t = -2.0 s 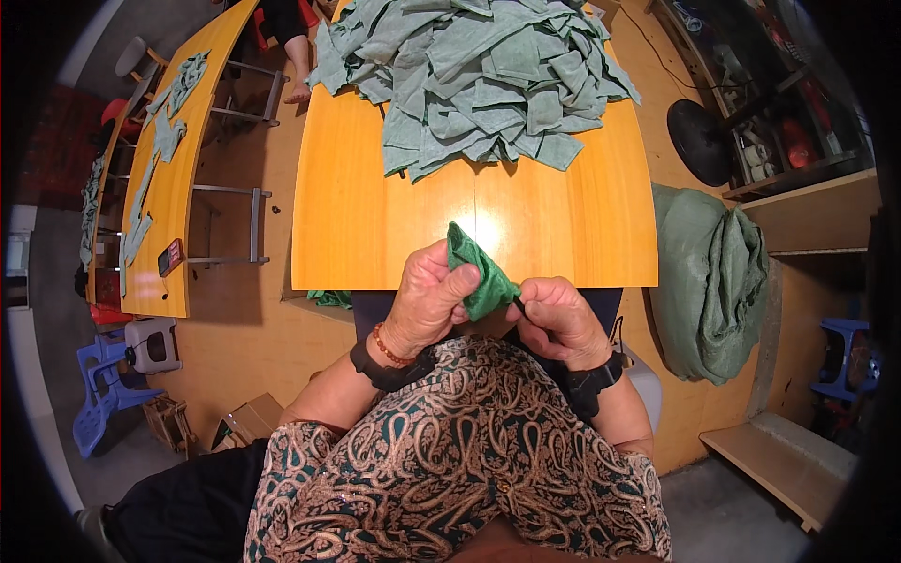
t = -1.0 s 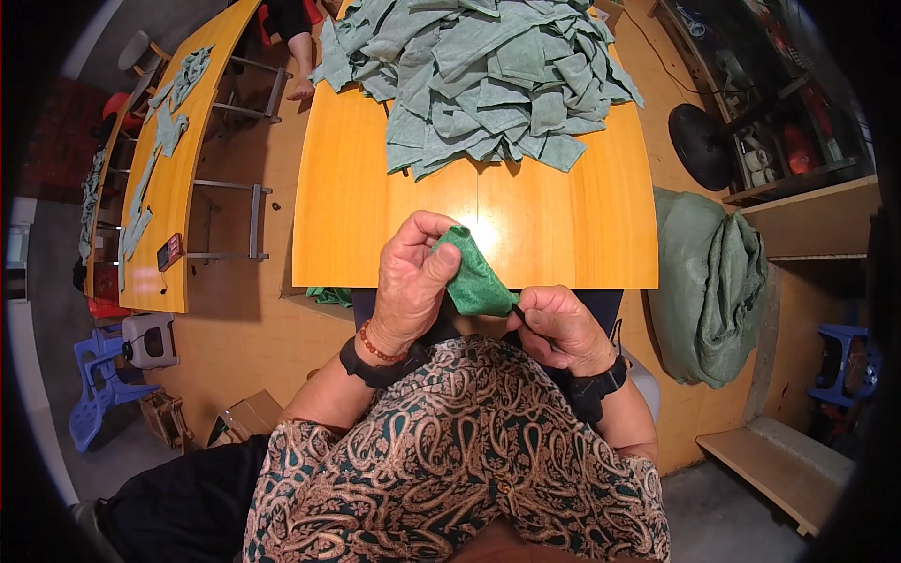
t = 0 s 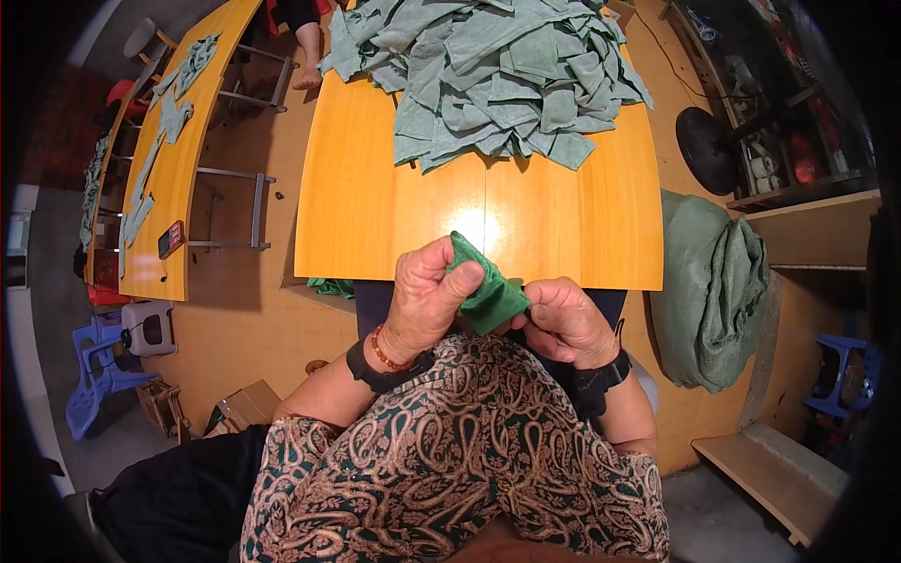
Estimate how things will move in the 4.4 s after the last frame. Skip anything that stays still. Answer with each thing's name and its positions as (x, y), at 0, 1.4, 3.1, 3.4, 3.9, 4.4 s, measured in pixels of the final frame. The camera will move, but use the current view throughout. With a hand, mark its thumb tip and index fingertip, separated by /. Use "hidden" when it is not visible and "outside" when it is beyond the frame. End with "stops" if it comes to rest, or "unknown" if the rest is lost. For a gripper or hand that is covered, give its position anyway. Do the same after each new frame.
green fabric sleeve: (487, 287) (401, 244) hidden hidden hidden hidden
thin black stick: hidden (469, 276) (506, 232) (513, 266) (539, 215) (516, 223)
green fabric sleeve with pale reverse side: (569, 149) (569, 149) (528, 207) (503, 224) (484, 237) (470, 248)
left hand: (475, 268)/(479, 268) (389, 228)/(390, 215) (466, 231)/(474, 230) (469, 238)/(476, 232) (452, 254)/(468, 234) (439, 269)/(462, 237)
right hand: (535, 307)/(524, 325) (498, 301)/(478, 297) (508, 276)/(512, 266) (500, 272)/(498, 258) (520, 241)/(515, 231) (496, 239)/(492, 240)

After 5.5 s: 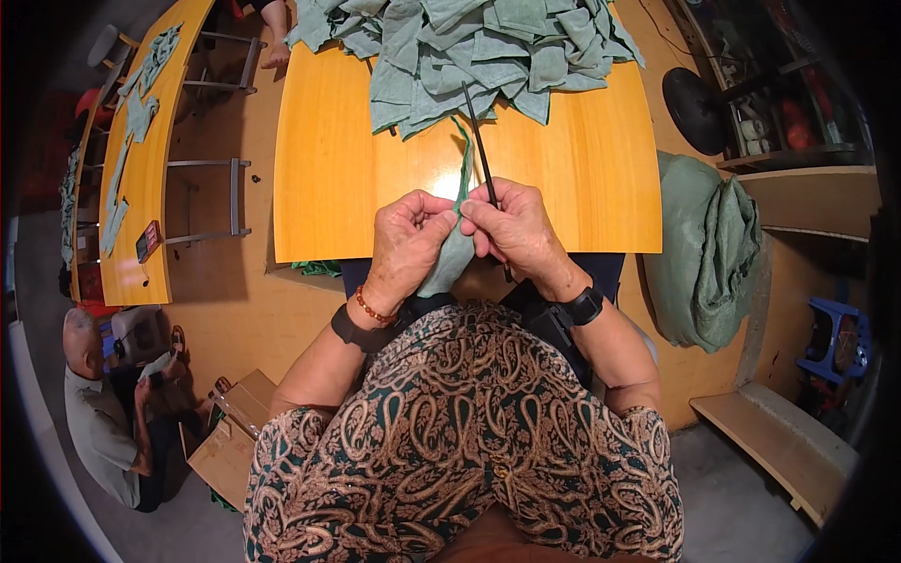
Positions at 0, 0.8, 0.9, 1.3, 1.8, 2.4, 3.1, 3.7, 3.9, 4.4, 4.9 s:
thin black stick: (489, 180) (495, 188) (488, 191) (480, 185) (498, 180) (489, 237) (482, 238) (482, 246) (475, 242) (493, 231) (483, 236)
green fabric sleeve with pale reverse side: (458, 225) (456, 211) (458, 209) (456, 218) (459, 227) (433, 213) (441, 207) (461, 210) (460, 203) (440, 198) (435, 203)
left hand: (455, 216)/(455, 211) (458, 206)/(452, 211) (459, 206)/(451, 212) (453, 205)/(448, 200) (449, 206)/(462, 186) (429, 187)/(426, 166) (423, 183)/(433, 172) (427, 180)/(464, 184) (431, 170)/(460, 185) (410, 162)/(441, 176) (415, 165)/(451, 174)
right hand: (466, 204)/(467, 211) (462, 222)/(470, 221) (464, 220)/(470, 219) (463, 226)/(469, 223) (482, 224)/(479, 226) (519, 269)/(499, 248) (511, 270)/(492, 249) (500, 264)/(469, 251) (496, 262)/(462, 249) (529, 267)/(504, 237) (518, 265)/(490, 240)

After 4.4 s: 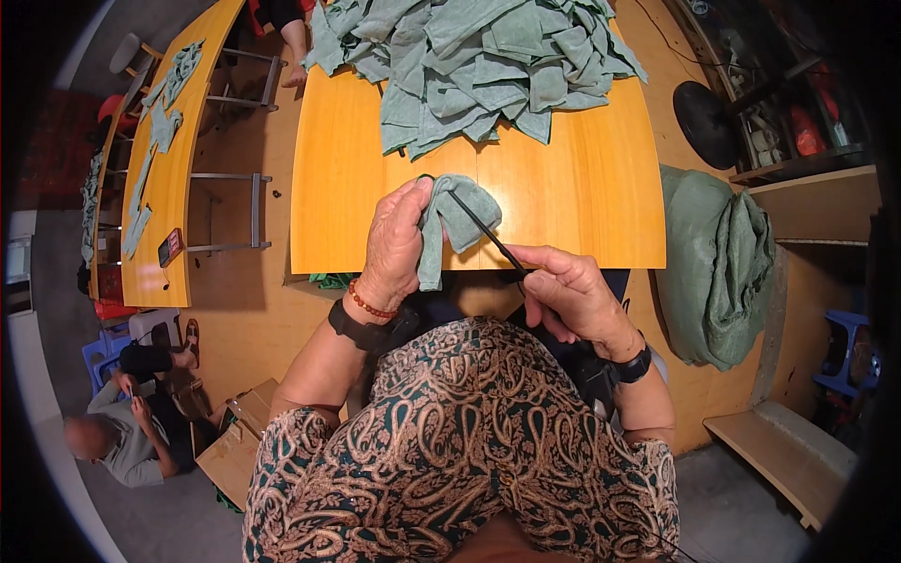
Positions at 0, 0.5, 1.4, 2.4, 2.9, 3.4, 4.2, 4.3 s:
thin black stick: (500, 246) (490, 250) (481, 249) (496, 254) (491, 250) (490, 247) (489, 256) (495, 253)
green fabric sleeve with pale reverse side: (449, 214) (444, 219) (440, 211) (434, 216) (436, 214) (433, 205) (422, 206) (422, 206)
left hand: (421, 180)/(450, 193) (426, 182)/(460, 192) (424, 180)/(433, 170) (423, 183)/(433, 176) (420, 179)/(435, 174) (418, 166)/(435, 160) (404, 173)/(440, 166) (403, 172)/(440, 164)
right hand: (535, 281)/(510, 252) (524, 279)/(498, 255) (497, 262)/(480, 254) (524, 279)/(505, 268) (507, 265)/(491, 254) (512, 269)/(494, 261) (509, 274)/(492, 269) (516, 277)/(498, 271)

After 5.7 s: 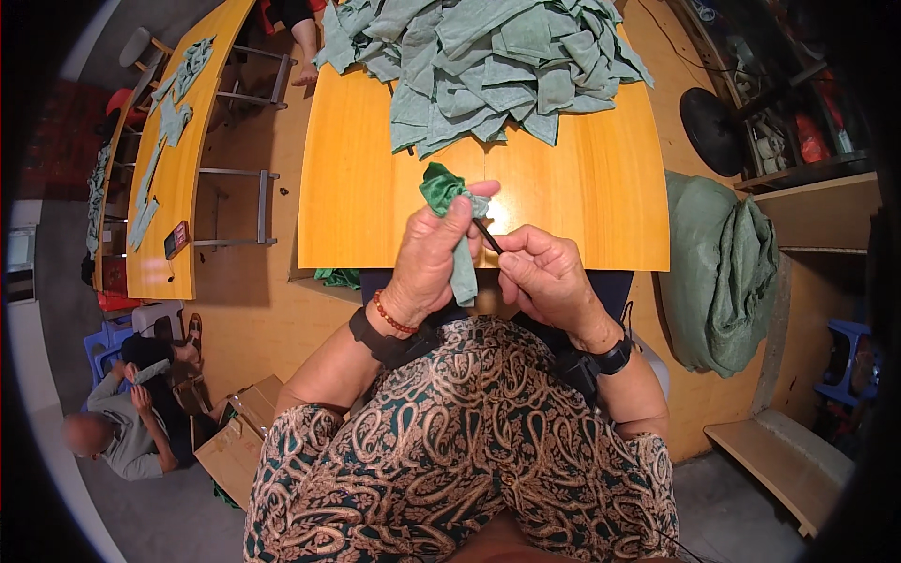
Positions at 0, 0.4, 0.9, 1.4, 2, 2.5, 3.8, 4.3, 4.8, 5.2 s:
thin black stick: (491, 241) (492, 237) (504, 266) (498, 250) (505, 244) (505, 254) (509, 261) (521, 264) stops
green fabric sleeve with pale reverse side: (455, 211) (447, 206) (433, 198) (448, 193) (475, 201) (466, 213) (465, 215) (475, 219) (483, 224) (484, 223)
left hand: (460, 201)/(492, 195) (428, 183)/(463, 184) (413, 167)/(433, 181) (441, 182)/(470, 184) (472, 211)/(488, 214) (434, 183)/(463, 179) (424, 183)/(444, 181) (441, 201)/(448, 201) (473, 218)/(471, 227) (472, 214)/(477, 220)
right hand: (506, 256)/(492, 255) (511, 256)/(495, 254) (533, 292)/(515, 285) (524, 274)/(508, 274) (512, 271)/(501, 270) (512, 274)/(498, 267) (525, 277)/(507, 275) (533, 274)/(510, 274) stops

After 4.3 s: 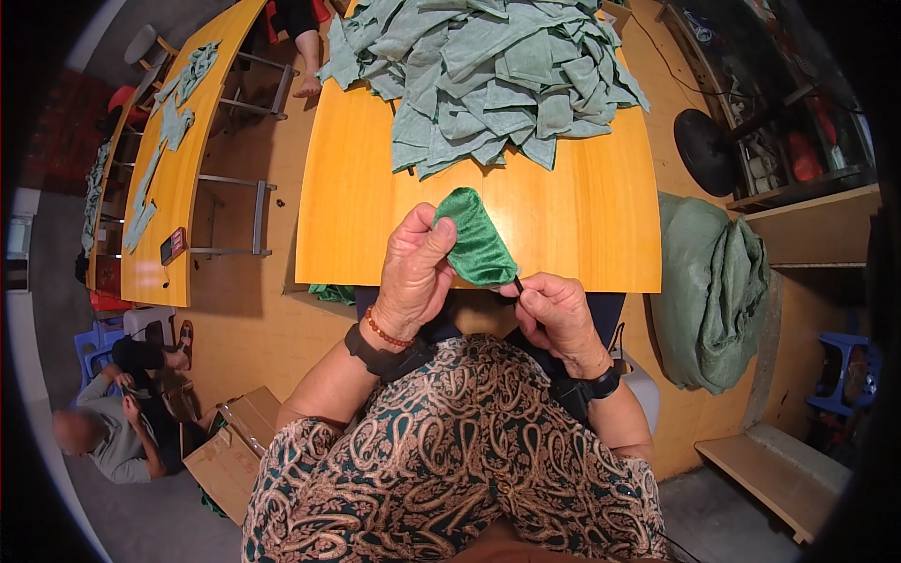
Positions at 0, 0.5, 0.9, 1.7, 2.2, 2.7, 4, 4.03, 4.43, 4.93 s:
thin black stick: (517, 283) (512, 288) (517, 285) (511, 286) (518, 295) (527, 277) (543, 224) (537, 224) (483, 276) (529, 268)
green fabric sleeve with pale reverse side: (474, 239) (482, 244) (483, 243) (468, 225) (485, 247) (483, 234) (497, 255) (498, 256) (492, 237) (470, 238)
left hand: (443, 221)/(449, 221) (473, 238)/(470, 247) (472, 234)/(477, 240) (464, 217)/(456, 216) (496, 256)/(499, 239) (472, 230)/(485, 229) (469, 242)/(474, 224) (477, 252)/(478, 232) (482, 242)/(480, 230) (456, 220)/(439, 208)
right hand: (529, 293)/(506, 293) (523, 291)/(502, 296) (528, 290)/(507, 295) (530, 300)/(511, 305) (527, 297)/(510, 303) (538, 284)/(518, 291) (566, 253)/(561, 239) (565, 252)/(559, 237) (540, 279)/(530, 253) (547, 301)/(531, 273)

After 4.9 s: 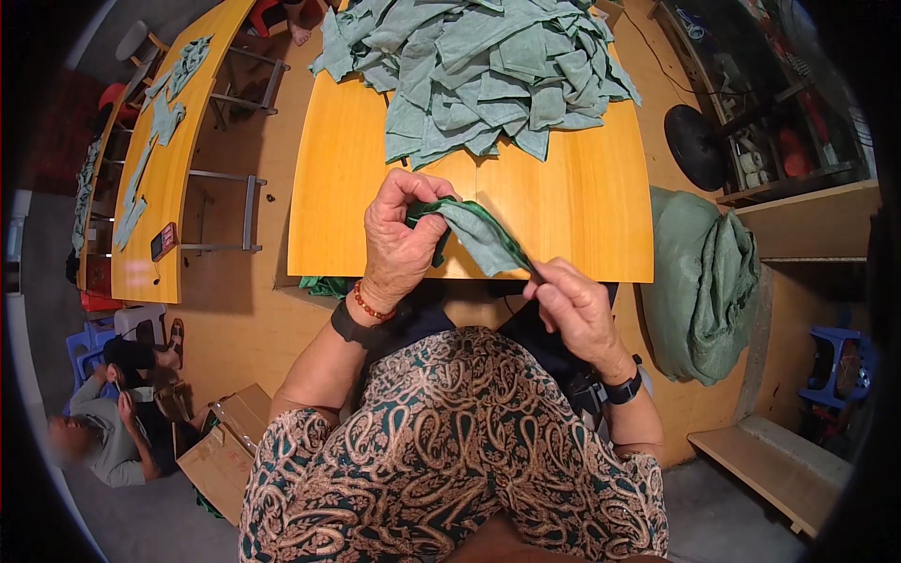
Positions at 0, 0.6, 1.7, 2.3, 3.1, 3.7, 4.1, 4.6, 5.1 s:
thin black stick: (524, 258) (506, 268) (502, 253) (492, 270) (479, 268) (483, 277) (482, 275) (481, 279) (491, 277)
green fabric sleeve with pale reverse side: (465, 228) (457, 227) (414, 222) (433, 237) (423, 221) (448, 234) (425, 225) (429, 233) (448, 236)
left hand: (450, 210)/(433, 197) (436, 208)/(439, 193) (401, 194)/(389, 186) (425, 204)/(420, 196) (407, 198)/(403, 194) (444, 242)/(438, 236) (407, 208)/(403, 203) (414, 218)/(410, 215) (430, 235)/(426, 233)
right hand: (542, 291)/(525, 263) (529, 295)/(514, 268) (524, 293)/(502, 264) (515, 293)/(494, 268) (510, 302)/(482, 282) (499, 293)/(472, 270) (515, 307)/(487, 283) (508, 308)/(482, 284) (511, 296)/(485, 277)

